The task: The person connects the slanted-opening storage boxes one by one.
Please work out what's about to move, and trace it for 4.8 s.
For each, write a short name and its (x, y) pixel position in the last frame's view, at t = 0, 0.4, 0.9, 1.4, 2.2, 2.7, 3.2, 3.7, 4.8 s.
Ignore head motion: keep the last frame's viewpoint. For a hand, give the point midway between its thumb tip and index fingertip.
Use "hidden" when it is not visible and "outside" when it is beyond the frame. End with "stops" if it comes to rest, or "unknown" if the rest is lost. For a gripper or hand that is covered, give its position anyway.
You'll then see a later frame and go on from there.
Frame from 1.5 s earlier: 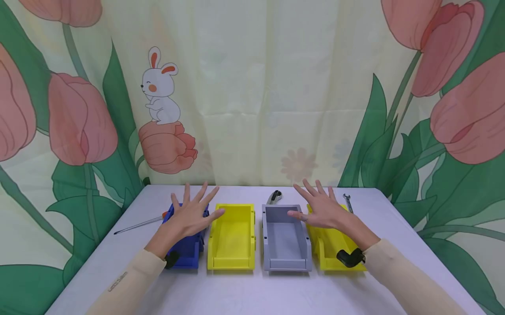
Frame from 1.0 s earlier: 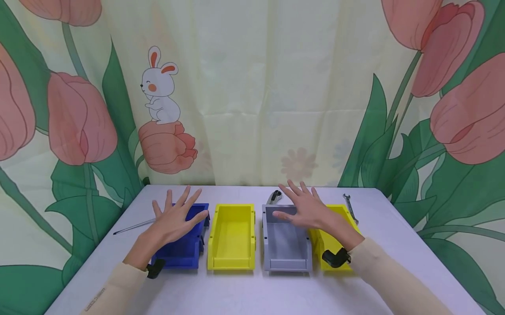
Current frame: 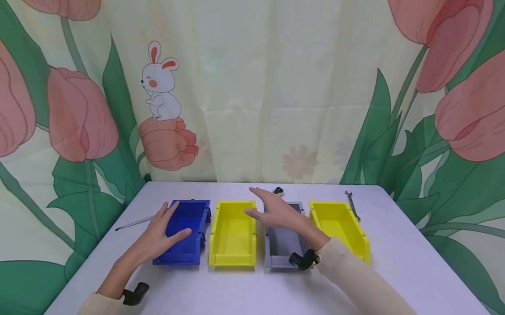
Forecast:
yellow storage bin: (234, 233) (234, 233) (234, 233) (234, 233) (234, 234) (233, 229) (227, 222) (225, 218) (224, 218)
left hand: (187, 217) (186, 224) (184, 232) (181, 235) stops
right hand: (250, 201) (245, 203) (247, 204) (253, 212) (251, 215) (250, 211) (246, 205) (242, 202) (244, 199)

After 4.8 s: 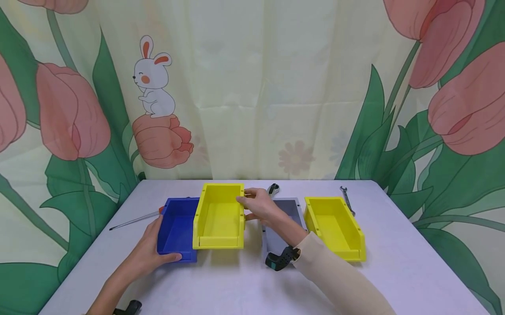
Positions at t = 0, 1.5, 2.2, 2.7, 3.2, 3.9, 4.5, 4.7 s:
right hand: (240, 196) (244, 196) (243, 194) (242, 193) (243, 194) (242, 196) (243, 193) (236, 186)

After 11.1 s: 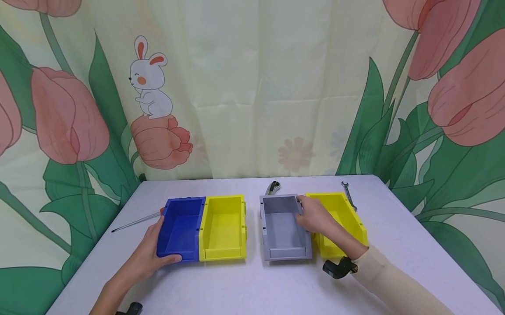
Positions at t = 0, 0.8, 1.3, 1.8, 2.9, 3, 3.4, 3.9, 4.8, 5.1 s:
gray storage bin: (284, 227) (276, 217) (273, 214) stops
right hand: (301, 209) (292, 198) (289, 194) (287, 192) (287, 193) (287, 193) (286, 195) (265, 191) (247, 206) (246, 207)

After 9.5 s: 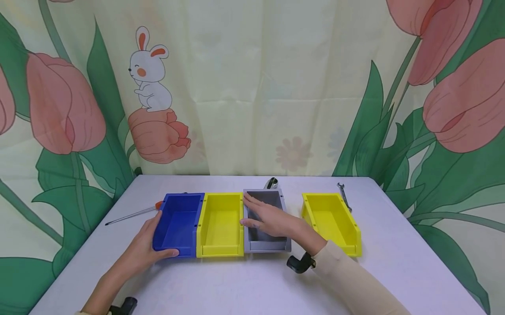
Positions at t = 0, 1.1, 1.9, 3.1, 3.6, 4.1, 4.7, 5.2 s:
yellow storage bin: (331, 224) (331, 224) (331, 224) (331, 224) (326, 217) (318, 211) (313, 210) (312, 211)

